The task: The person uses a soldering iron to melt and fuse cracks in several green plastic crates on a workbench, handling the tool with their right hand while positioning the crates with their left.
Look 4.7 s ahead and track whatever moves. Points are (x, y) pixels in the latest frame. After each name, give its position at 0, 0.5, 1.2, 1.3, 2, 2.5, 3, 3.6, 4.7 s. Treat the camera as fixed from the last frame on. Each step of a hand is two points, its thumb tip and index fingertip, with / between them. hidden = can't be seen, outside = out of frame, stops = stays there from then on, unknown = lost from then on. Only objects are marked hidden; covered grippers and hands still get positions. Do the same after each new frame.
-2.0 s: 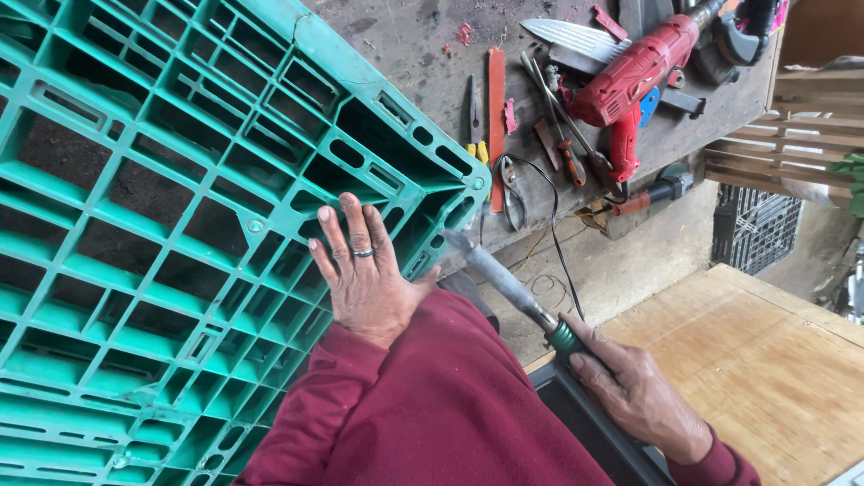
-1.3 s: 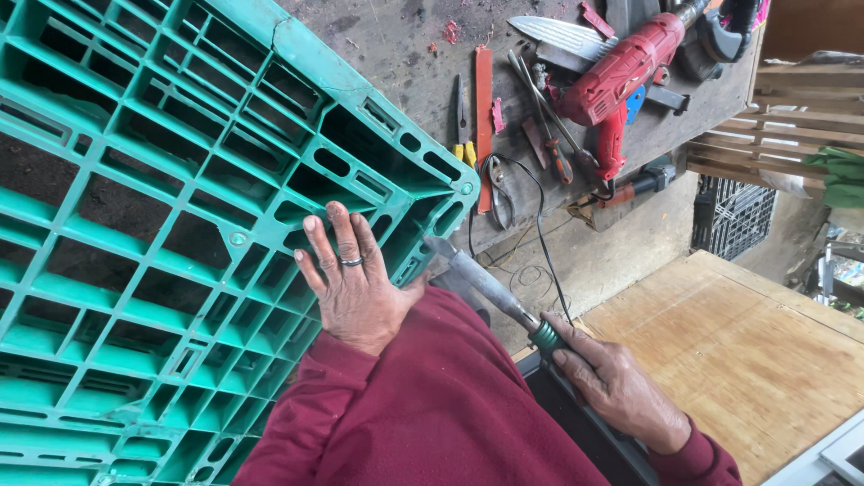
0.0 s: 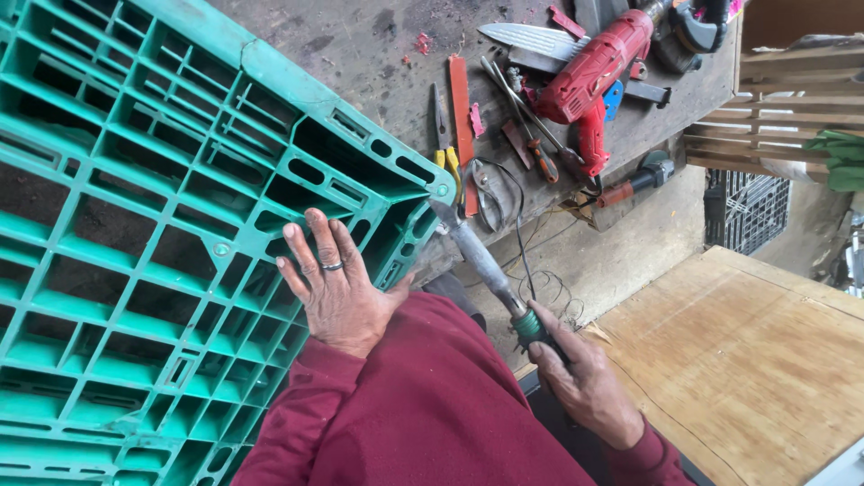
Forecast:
green-handled soldering iron: (510, 300) (503, 299) (503, 301) (503, 301) (517, 302) (515, 300) (491, 313) (473, 306) (469, 296)
green plastic crate: (151, 246) (159, 234) (186, 205) (183, 206) (182, 204) (163, 216) (162, 207) (170, 202) (157, 198)
left hand: (411, 274)/(328, 218) (412, 273)/(331, 216) (403, 186)/(420, 140) (397, 185)/(414, 143) (404, 162)/(430, 136) (407, 187)/(415, 171) (408, 189)/(404, 178) (413, 188)/(403, 177) (411, 180)/(406, 165)
right hand: (534, 345)/(531, 299) (527, 339)/(522, 294) (524, 341)/(521, 297) (525, 341)/(522, 298) (527, 355)/(518, 316) (525, 363)/(515, 307) (493, 367)/(511, 320) (471, 362)/(498, 315) (475, 344)/(500, 297)

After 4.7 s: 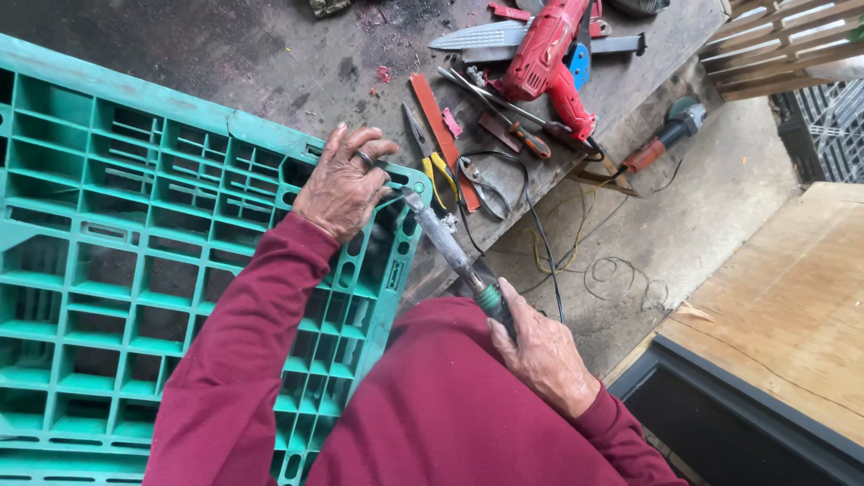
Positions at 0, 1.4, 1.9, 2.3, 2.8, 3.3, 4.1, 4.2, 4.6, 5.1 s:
green-handled soldering iron: (475, 282) (471, 289) (492, 280) (499, 230) (486, 206) (482, 197) (469, 278) (460, 277) stops
left hand: (390, 193)/(382, 181) (392, 191)/(384, 181) (389, 192)/(384, 181) (385, 186)/(381, 176) (380, 185)/(383, 180) (377, 186)/(384, 179) stops
right hand: (494, 326)/(507, 276) (485, 332)/(496, 302) (516, 321)/(526, 278) (552, 270)/(527, 206) (564, 219)/(517, 163) (561, 200)/(510, 144) (489, 332)/(500, 317) (479, 331)/(487, 310) (485, 318)/(484, 307) (481, 322)/(479, 313)

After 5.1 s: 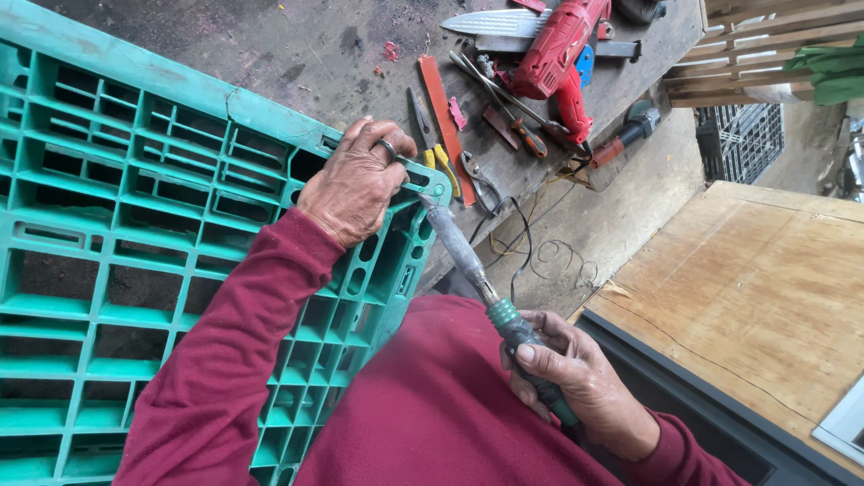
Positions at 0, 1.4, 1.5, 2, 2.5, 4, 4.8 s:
green-handled soldering iron: (490, 296) (571, 298) (554, 296) (512, 297) (510, 283) (510, 283) (528, 279)
green plastic crate: (169, 262) (172, 257) (175, 257) (193, 259) stops
right hand: (523, 348)/(505, 331) (579, 364)/(563, 335) (564, 353)/(556, 337) (538, 340)/(517, 332) (539, 320)/(518, 280) (540, 317)/(518, 278) (550, 334)/(551, 269)

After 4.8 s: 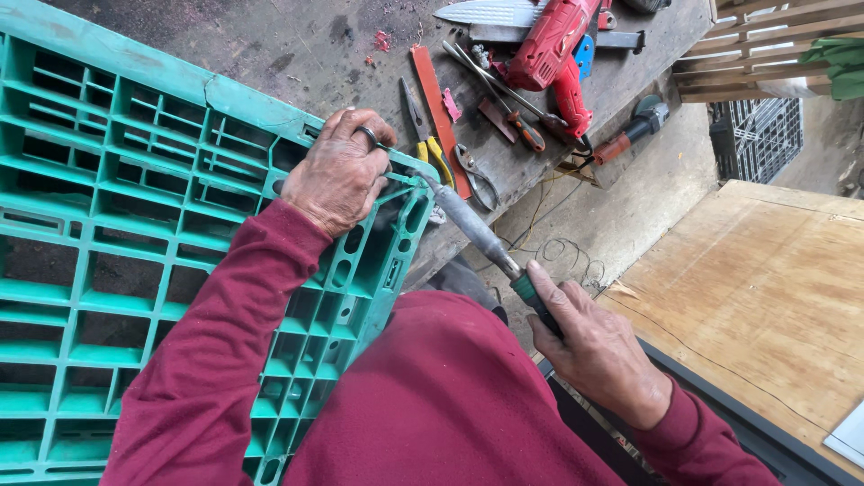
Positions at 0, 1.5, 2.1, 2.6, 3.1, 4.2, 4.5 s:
green-handled soldering iron: (512, 270) (498, 276) (491, 279) (500, 275) (485, 267) (518, 244) (524, 242)
green plastic crate: (162, 248) (160, 249) (159, 249) (159, 249) (161, 250) (164, 255) (176, 260)
left hand: (384, 185)/(381, 168) (382, 183)/(378, 168) (383, 184)/(378, 168) (370, 180)/(375, 169) (369, 183)/(377, 167) (414, 182)/(377, 169) (415, 185)/(378, 174)
right hand: (534, 327)/(534, 260) (527, 323)/(517, 273) (522, 325)/(511, 277) (524, 332)/(517, 268) (515, 326)/(497, 270) (537, 299)/(536, 249) (542, 296)/(538, 246)

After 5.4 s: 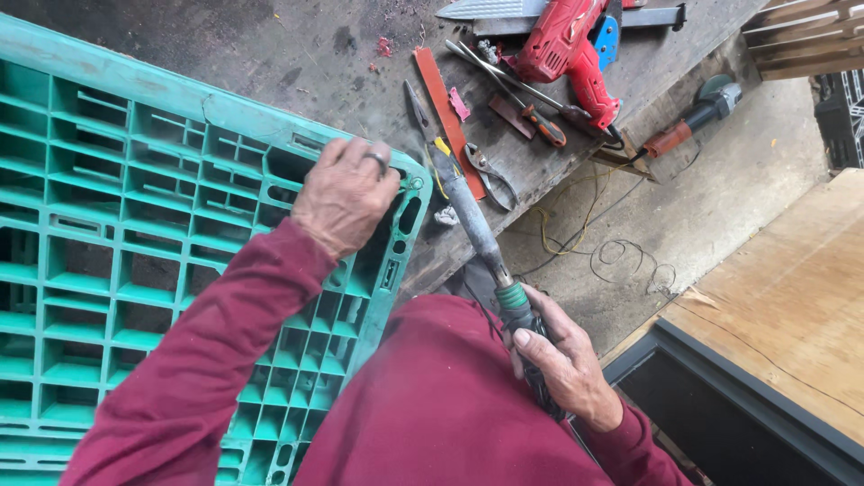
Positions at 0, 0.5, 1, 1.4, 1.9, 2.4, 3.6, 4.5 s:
green-handled soldering iron: (504, 279) (492, 297) (465, 289) (458, 289) (453, 285) (470, 289) (450, 257) (491, 232)
green plastic crate: (175, 254) (169, 253) (163, 248) (164, 251) (161, 250) (161, 248) (155, 252) (163, 372)
left hand: (383, 186)/(384, 174) (360, 182)/(358, 178) (370, 189)/(366, 176) (368, 187)/(365, 174) (367, 187)/(363, 173) (365, 186)/(362, 172) (363, 179)/(366, 171) (362, 241)/(363, 221)
right hand: (520, 335)/(513, 289) (508, 353)/(504, 307) (479, 345)/(487, 289) (468, 347)/(483, 285) (463, 340)/(477, 280) (483, 348)/(491, 287) (507, 319)/(454, 250) (518, 293)/(504, 243)

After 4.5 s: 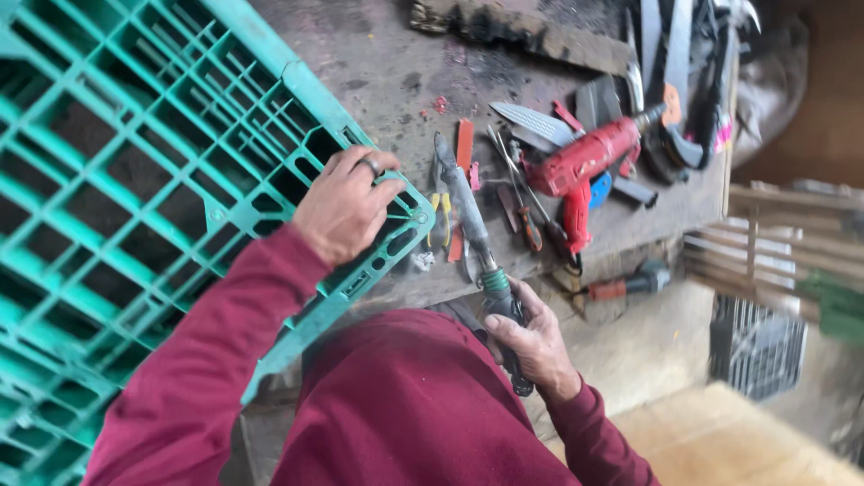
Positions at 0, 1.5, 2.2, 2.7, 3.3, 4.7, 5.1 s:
green-handled soldering iron: (487, 262) (495, 247) (497, 255) (477, 283) (486, 267) (448, 213) (468, 215)
green plastic crate: (149, 209) (143, 347) (119, 253) (144, 136) (163, 115) (159, 112) (157, 108)
small crumpled grey wad: (423, 259) (373, 240) (375, 207) (385, 165) hidden hidden hidden
left hand: (384, 210)/(395, 194) (369, 271)/(368, 259) (361, 211)/(373, 198) (381, 173)/(389, 167) (381, 172)/(385, 169) (377, 141)/(378, 123) (373, 141)/(378, 123)
right hand: (490, 321)/(490, 280) (521, 298)/(501, 255) (506, 308)/(501, 263) (474, 334)/(483, 294) (483, 314)/(492, 275) (465, 284)/(471, 210) (483, 284)/(486, 210)

